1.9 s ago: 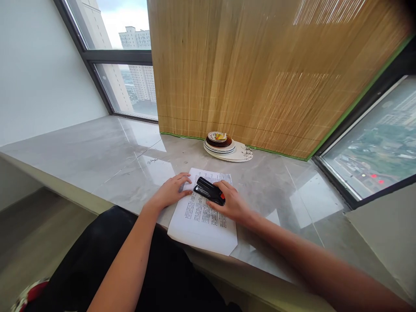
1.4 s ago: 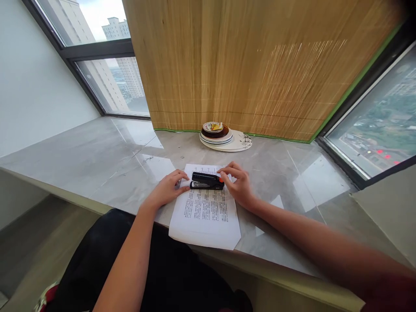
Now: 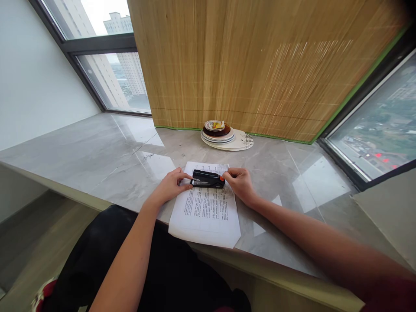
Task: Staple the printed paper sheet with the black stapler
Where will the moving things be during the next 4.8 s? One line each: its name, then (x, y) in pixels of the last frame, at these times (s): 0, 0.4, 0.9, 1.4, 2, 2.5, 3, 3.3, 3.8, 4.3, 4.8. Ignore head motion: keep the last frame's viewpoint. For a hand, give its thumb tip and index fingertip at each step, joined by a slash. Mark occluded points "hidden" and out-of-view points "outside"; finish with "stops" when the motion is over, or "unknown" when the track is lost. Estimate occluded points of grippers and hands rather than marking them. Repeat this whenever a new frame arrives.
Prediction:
black stapler: (208, 179) (208, 179) (208, 179) (208, 179) (210, 177) (206, 184) (214, 169) (210, 176) stops
left hand: (192, 186)/(194, 181) (193, 186)/(193, 181) (192, 186)/(193, 181) (192, 186)/(193, 181) (189, 178)/(188, 171) (186, 174)/(190, 172) (181, 167)/(185, 171) (191, 177)/(196, 182) (206, 203)/(193, 212) (189, 167)/(194, 169) (181, 158)/(185, 157)
right hand: (227, 174)/(237, 180) (226, 175)/(237, 180) (226, 175)/(237, 180) (226, 172)/(236, 182) (213, 182)/(212, 178) (214, 194)/(204, 192) (214, 175)/(216, 168) (211, 179)/(212, 171) (201, 201)/(196, 198) (232, 159)/(231, 156) (244, 160)/(244, 160)

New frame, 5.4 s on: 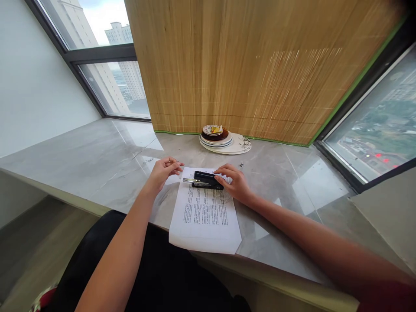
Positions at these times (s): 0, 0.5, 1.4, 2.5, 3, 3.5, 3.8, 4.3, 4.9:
black stapler: (208, 180) (210, 181) (209, 181) (209, 180) (207, 181) (219, 174) (249, 180) (246, 202) (245, 199)
left hand: (183, 164)/(177, 166) (191, 175)/(187, 170) (195, 183)/(195, 180) (184, 180)/(187, 179) (192, 178)/(193, 175) (195, 181)/(192, 178) (207, 197)/(213, 186) (215, 208)/(222, 191) (214, 210)/(223, 199)
right hand: (217, 175)/(214, 175) (221, 170)/(219, 175) (215, 177)/(214, 177) (213, 183)/(212, 177) (212, 184)/(208, 177) (221, 178)/(220, 172) (251, 182)/(249, 175) (250, 204)/(244, 196) (248, 203)/(238, 191)

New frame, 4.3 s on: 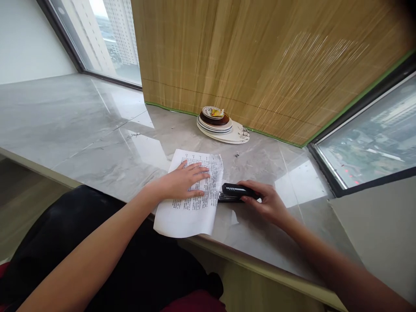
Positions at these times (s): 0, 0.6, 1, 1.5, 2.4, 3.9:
black stapler: (238, 192) (237, 189) (234, 191) (232, 192) (247, 193) (187, 167)
left hand: (204, 195)/(213, 178) (203, 197)/(214, 186) (200, 203)/(218, 205) (200, 204)/(219, 205) (200, 204)/(217, 205) (135, 123)/(144, 128)
right hand: (242, 195)/(237, 186) (239, 194)/(232, 181) (239, 194)/(227, 183) (238, 195)/(224, 186) (246, 195)/(240, 178) (200, 157)/(202, 147)

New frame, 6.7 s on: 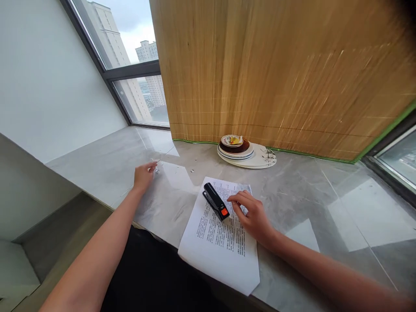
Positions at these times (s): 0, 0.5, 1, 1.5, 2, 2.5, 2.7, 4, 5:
black stapler: (216, 201) (216, 201) (216, 201) (216, 201) (216, 199) (212, 198) (213, 198) (222, 197) (224, 192)
left hand: (155, 167)/(158, 163) (173, 172)/(180, 173) (188, 184)/(199, 183) (193, 181)/(202, 181) (207, 210)/(208, 190) (201, 207)/(208, 197) (198, 207)/(205, 197) (202, 187)/(208, 184) (206, 171)/(207, 174)
right hand: (234, 201)/(228, 203) (233, 194)/(229, 196) (232, 191)/(228, 194) (232, 192)/(228, 194) (222, 216)/(217, 198) (227, 204)/(226, 201) (227, 204)/(226, 202) (232, 212)/(220, 208) (229, 198)/(228, 189)

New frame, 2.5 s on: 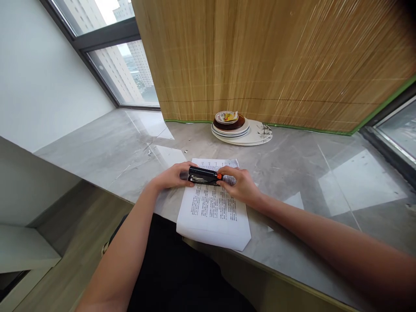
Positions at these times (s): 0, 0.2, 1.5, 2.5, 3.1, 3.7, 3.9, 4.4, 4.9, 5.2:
black stapler: (205, 176) (205, 176) (214, 174) (217, 170) stops
left hand: (194, 185)/(201, 175) (191, 185)/(199, 175) (194, 166)/(201, 163) (197, 148)/(199, 152) (224, 187)/(220, 182) (186, 147)/(189, 147) (182, 153)/(187, 151) (185, 148)/(187, 152) (195, 149)/(194, 147) (201, 160)/(200, 158)
right hand: (220, 181)/(219, 178) (220, 180)/(219, 179) (224, 188)/(211, 184) (222, 175)/(221, 167) (219, 179)/(212, 179) (244, 153)/(241, 154) (259, 153)/(256, 154) (255, 148)/(251, 147) (218, 176)/(214, 164) (218, 176)/(215, 165)

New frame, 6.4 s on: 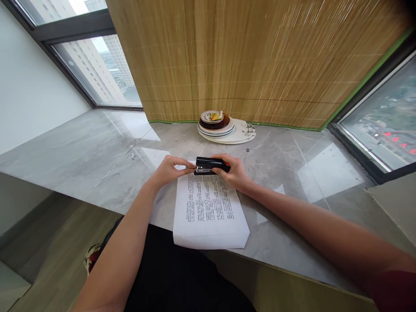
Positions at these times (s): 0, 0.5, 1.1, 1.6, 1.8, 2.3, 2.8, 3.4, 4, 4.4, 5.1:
black stapler: (211, 166) (211, 170) (252, 168) (250, 193) (253, 201) (243, 206) (245, 202) (239, 195) (238, 196) (239, 195) (221, 172)
printed paper sheets: (209, 205) (209, 205) (209, 205) (202, 200) (201, 200) (200, 198) (204, 200) (206, 203) stops
left hand: (194, 171)/(195, 168) (198, 172)/(196, 167) (212, 196)/(218, 182) (217, 199)/(224, 183) (217, 198)/(222, 179) (219, 197)/(221, 177) (221, 205)/(224, 178) unknown
right hand: (213, 168)/(211, 159) (212, 172)/(209, 164) (255, 171)/(253, 161) (256, 196)/(248, 185) (262, 204)/(250, 193) (256, 208)/(242, 197) (252, 205)/(239, 192) (251, 200)/(233, 192) (257, 203)/(228, 193) (252, 200)/(232, 189) (225, 176)/(221, 164)

